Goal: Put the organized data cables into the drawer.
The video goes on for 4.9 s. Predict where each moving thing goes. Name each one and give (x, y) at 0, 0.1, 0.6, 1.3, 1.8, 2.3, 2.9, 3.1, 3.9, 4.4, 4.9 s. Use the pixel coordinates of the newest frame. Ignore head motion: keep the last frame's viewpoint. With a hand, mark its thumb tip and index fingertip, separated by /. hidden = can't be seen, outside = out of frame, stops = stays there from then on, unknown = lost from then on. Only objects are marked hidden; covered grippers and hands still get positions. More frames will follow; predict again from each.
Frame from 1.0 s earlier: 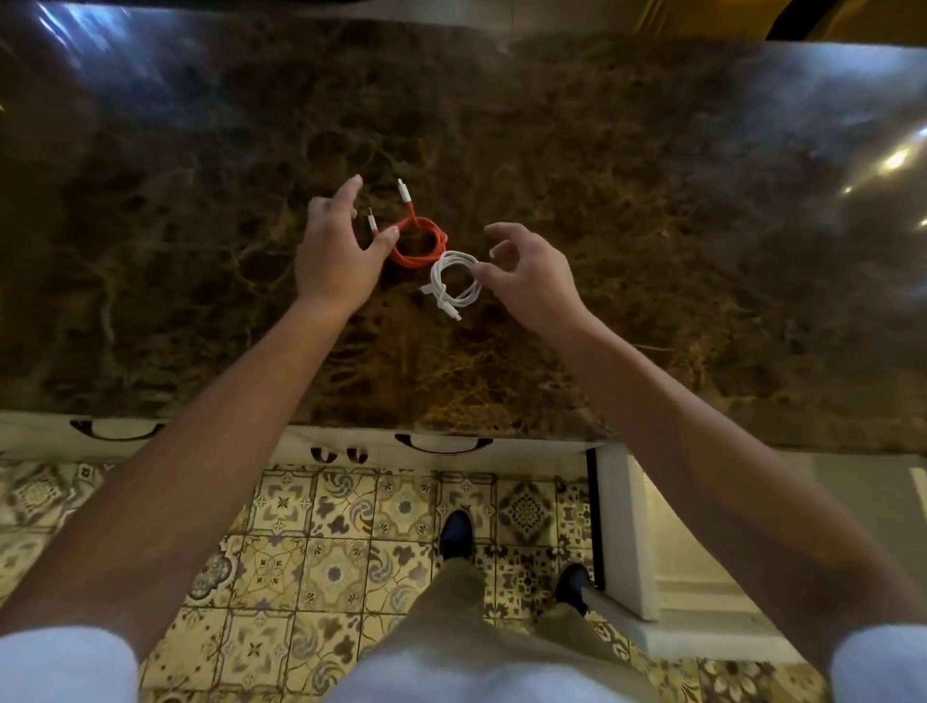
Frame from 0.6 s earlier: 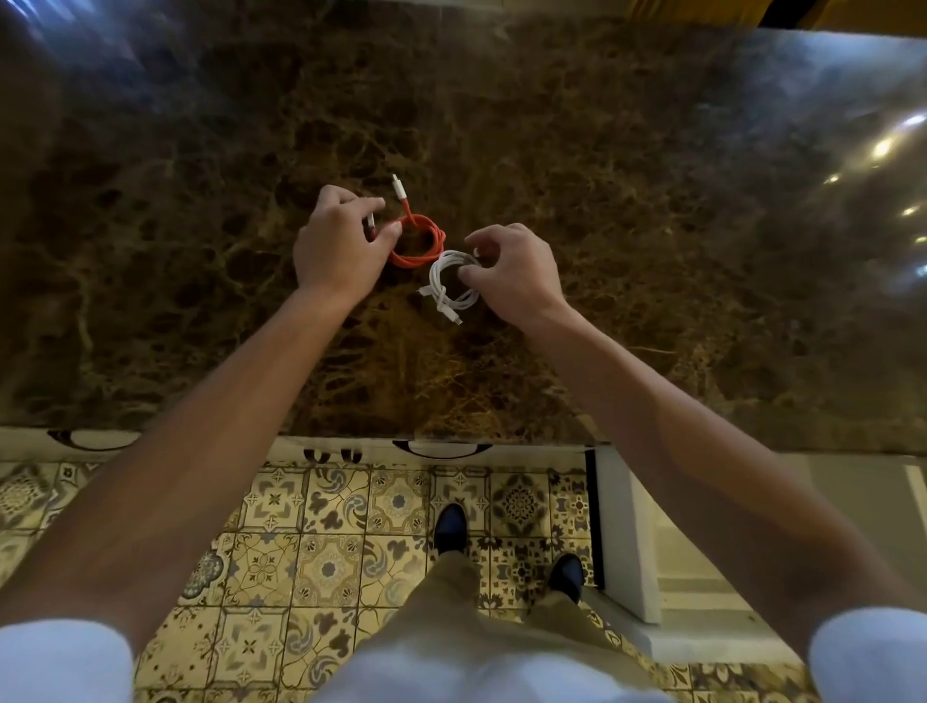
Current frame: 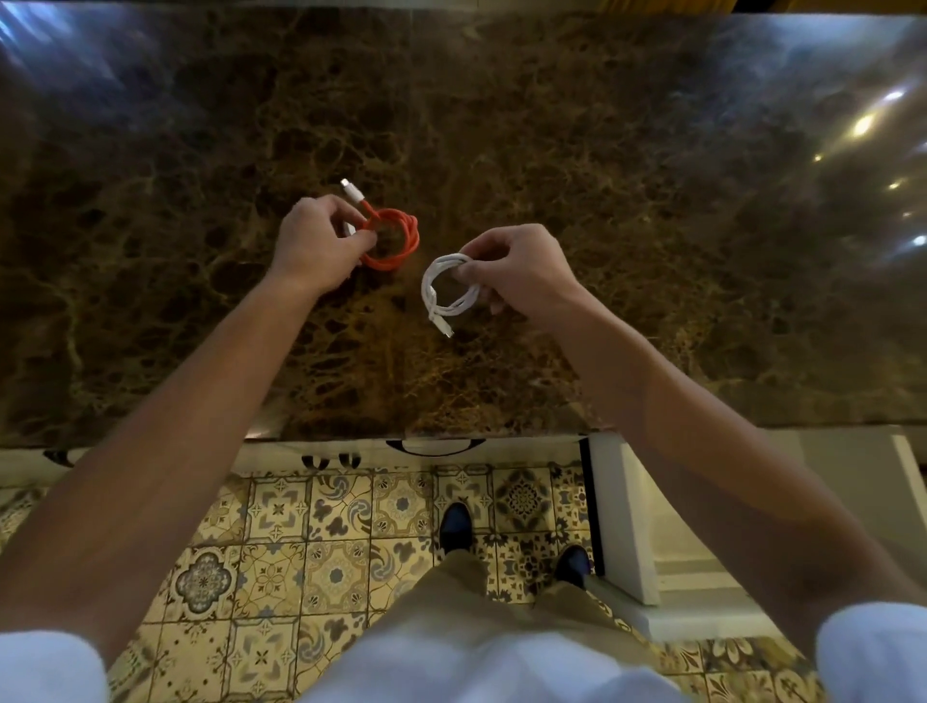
coiled red data cable: (388, 238) (391, 242) (605, 298) (924, 494) (874, 549) (787, 513) (791, 526) (804, 528) outside stops
coiled white data cable: (450, 286) (469, 290) (744, 371) outside (918, 513) (866, 521) (862, 520) (884, 525) outside stops
white drawer with black handle: (753, 551) (753, 551) (753, 551) (753, 551) (753, 551) (753, 551) (753, 551) (753, 551) (868, 573) (846, 555) (852, 508)
left hand: (374, 229)/(363, 215) (375, 232)/(367, 220) (564, 273)/(552, 261) (798, 425)/(782, 419) (762, 495)/(749, 492) (701, 477)/(686, 469) (695, 487)/(676, 484) (695, 488)/(678, 475) (805, 638)/(773, 546) (777, 627)/(750, 545) (749, 541)/(747, 470)
right hand: (460, 268)/(463, 263) (480, 273)/(484, 268) (731, 337)/(716, 334) (926, 447)/(903, 444) (847, 477)/(835, 471) (797, 491)/(780, 482) (766, 488)/(752, 481) (765, 478)/(758, 482) outside (873, 650)/outside (835, 568)/(904, 520)

